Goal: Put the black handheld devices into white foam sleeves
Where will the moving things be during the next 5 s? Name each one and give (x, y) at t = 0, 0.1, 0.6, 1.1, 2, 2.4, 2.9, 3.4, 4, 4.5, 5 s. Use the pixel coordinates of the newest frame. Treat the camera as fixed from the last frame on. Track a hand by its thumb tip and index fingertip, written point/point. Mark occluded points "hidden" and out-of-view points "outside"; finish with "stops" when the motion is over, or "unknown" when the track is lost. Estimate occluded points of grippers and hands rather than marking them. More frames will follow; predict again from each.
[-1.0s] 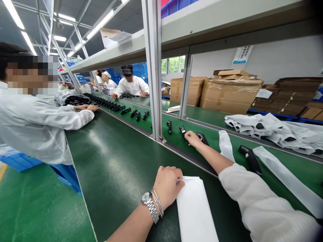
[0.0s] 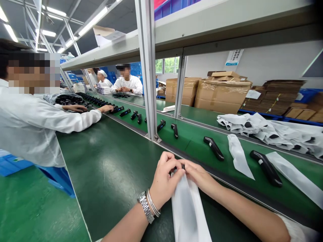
black handheld device: (161, 125) (161, 125) (161, 125) (171, 126) (186, 159) (189, 180) hidden hidden hidden hidden hidden
white foam sleeve: (187, 208) (187, 208) (204, 144) outside stops
white foam sleeve: hidden hidden (189, 207) (187, 202) (190, 206) (189, 180) (186, 141) (214, 151) stops
left hand: (182, 169)/(181, 174) (177, 164)/(176, 169) (176, 182)/(172, 182) (177, 172)/(175, 179) (184, 172)/(183, 176) (172, 160)/(173, 166) (177, 169)/(179, 168) (180, 172)/(182, 171) stops
right hand: (183, 165)/(175, 166) (179, 180)/(173, 185) (196, 129)/(194, 125) (168, 132)/(169, 133) (185, 163)/(182, 149) (185, 149)/(183, 154) (184, 139)/(179, 136) (189, 158)/(184, 159) (190, 159)/(183, 162) (190, 162)/(182, 162) (190, 163)/(182, 163)

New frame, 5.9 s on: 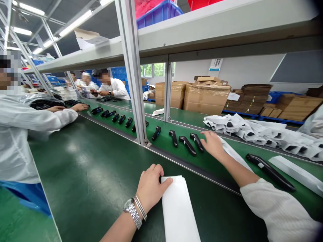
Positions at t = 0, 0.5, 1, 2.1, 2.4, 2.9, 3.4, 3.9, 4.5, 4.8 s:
black handheld device: (187, 145) (189, 143) (180, 156) (168, 204) (184, 209) hidden hidden hidden hidden hidden
black handheld device: (157, 132) (157, 132) (157, 132) (157, 132) (157, 132) (157, 132) (189, 149) (174, 164) hidden hidden
white foam sleeve: (179, 210) (178, 211) (179, 216) (169, 215) (183, 211) (280, 178) stops
white foam sleeve: hidden hidden hidden hidden hidden (180, 215) (177, 213) (178, 218) (210, 163) (269, 182)
left hand: (168, 178)/(163, 179) (165, 176)/(164, 186) (168, 176)/(167, 185) (165, 170)/(165, 176) (163, 167)/(163, 174) (167, 187)/(164, 188) (165, 176)/(169, 182) (174, 179)/(173, 182) (166, 178)/(161, 178) (164, 175)/(164, 184)
right hand: (202, 139)/(201, 134) (189, 139)/(194, 130) (182, 149)/(188, 138) (166, 173)/(162, 176) (169, 176)/(167, 185) (217, 139)/(217, 137) (191, 145)/(193, 138) (175, 164)/(175, 150) (203, 136)/(203, 143) (191, 144)/(191, 141)

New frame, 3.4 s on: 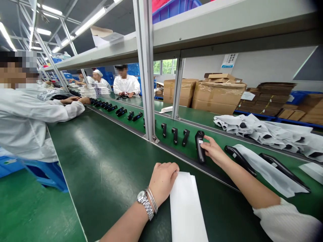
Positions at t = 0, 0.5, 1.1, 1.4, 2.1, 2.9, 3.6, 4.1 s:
black handheld device: (200, 147) (189, 160) hidden hidden hidden hidden hidden hidden
black handheld device: (175, 135) (175, 135) (175, 135) (175, 135) (194, 150) hidden hidden hidden
black handheld device: hidden (163, 128) (163, 128) (163, 128) (163, 128) (163, 128) (163, 128) (199, 137)
white foam sleeve: (187, 207) (190, 211) (226, 161) (300, 183) stops
white foam sleeve: hidden hidden (187, 210) (187, 209) (188, 208) (217, 163) (225, 147) (299, 179)
left hand: (174, 171)/(178, 177) (183, 175)/(183, 178) (175, 174)/(170, 173) (173, 171)/(172, 179) (180, 175)/(179, 176) (173, 169)/(170, 171) (171, 171)/(172, 174) (176, 169)/(178, 175)
right hand: (201, 143)/(203, 136) (185, 160)/(185, 147) (216, 134)/(215, 141) (201, 142)/(201, 139) (191, 150)/(199, 135) (205, 138)/(202, 142) (210, 144)/(212, 145) (199, 143)/(197, 135)

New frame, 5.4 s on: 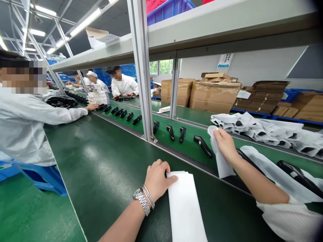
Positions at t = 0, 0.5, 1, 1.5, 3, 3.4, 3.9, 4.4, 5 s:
black handheld device: (182, 134) (182, 134) (195, 138) (190, 151) hidden hidden hidden hidden hidden
black handheld device: (155, 127) (155, 127) (155, 127) (155, 127) (186, 135) (188, 152) (180, 166) hidden hidden
black handheld device: hidden hidden hidden hidden (162, 130) (162, 130) (162, 130) (162, 130) (184, 136)
white foam sleeve: (221, 153) (291, 170) (291, 170) (291, 170) (291, 170) (291, 170) (291, 170) (291, 170) hidden
white foam sleeve: (185, 207) (185, 207) (186, 204) (187, 206) (290, 167) stops
white foam sleeve: hidden hidden hidden hidden (184, 204) (185, 204) (185, 205) (202, 165) (289, 169)
left hand: (174, 177)/(169, 176) (171, 176)/(169, 175) (172, 169)/(173, 177) (180, 172)/(179, 175) (172, 170)/(172, 178) (176, 171)/(176, 175) (179, 171)/(180, 174) (172, 168)/(170, 170) (174, 172)/(171, 180)
right hand: (214, 131)/(212, 136) (182, 142)/(183, 137) (193, 138)/(193, 133) (184, 155)/(190, 137) (185, 140)/(186, 134) (187, 152)/(192, 137) (183, 157)/(175, 156) (195, 138)/(193, 141) (180, 138)/(185, 133)

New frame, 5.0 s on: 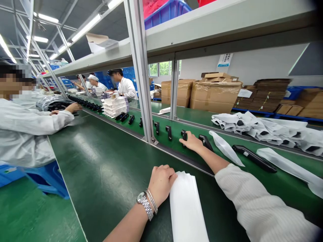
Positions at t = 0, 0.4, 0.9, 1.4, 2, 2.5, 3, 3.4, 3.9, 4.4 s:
black handheld device: (184, 136) (186, 139) (178, 166) hidden hidden hidden hidden hidden hidden hidden
black handheld device: (157, 128) (157, 128) (157, 128) (157, 128) (175, 133) (181, 149) (173, 159) (172, 195) hidden hidden
black handheld device: hidden hidden hidden hidden (156, 129) (156, 129) (156, 129) (156, 129) (156, 129) (179, 135)
white foam sleeve: (188, 207) (185, 207) (184, 207) (203, 155) (209, 152) stops
white foam sleeve: hidden hidden hidden (186, 209) (186, 209) (185, 208) (184, 209) (175, 205) (203, 172) (216, 149)
left hand: (175, 173)/(173, 182) (176, 174)/(177, 177) (180, 172)/(179, 174) (174, 174)/(169, 174) (171, 179)/(170, 181) (175, 173)/(175, 176) (179, 170)/(178, 172) (172, 165)/(172, 169) (171, 165)/(169, 168) (175, 173)/(175, 181)
right hand: (181, 138)/(186, 133) (184, 143)/(189, 131) (181, 161)/(175, 155) (200, 132)/(197, 136) (176, 138)/(176, 134) (185, 154)/(191, 136) (177, 168)/(179, 147) (176, 165)/(168, 165) (191, 145)/(187, 148) (178, 139)/(180, 134)

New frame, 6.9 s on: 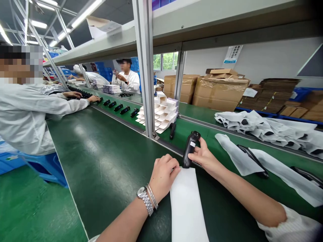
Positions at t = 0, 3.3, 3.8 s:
left hand: (179, 167)/(178, 172) (162, 153)/(164, 159) (168, 165)/(169, 167)
right hand: (190, 154)/(196, 135) (201, 162)/(196, 164) unknown

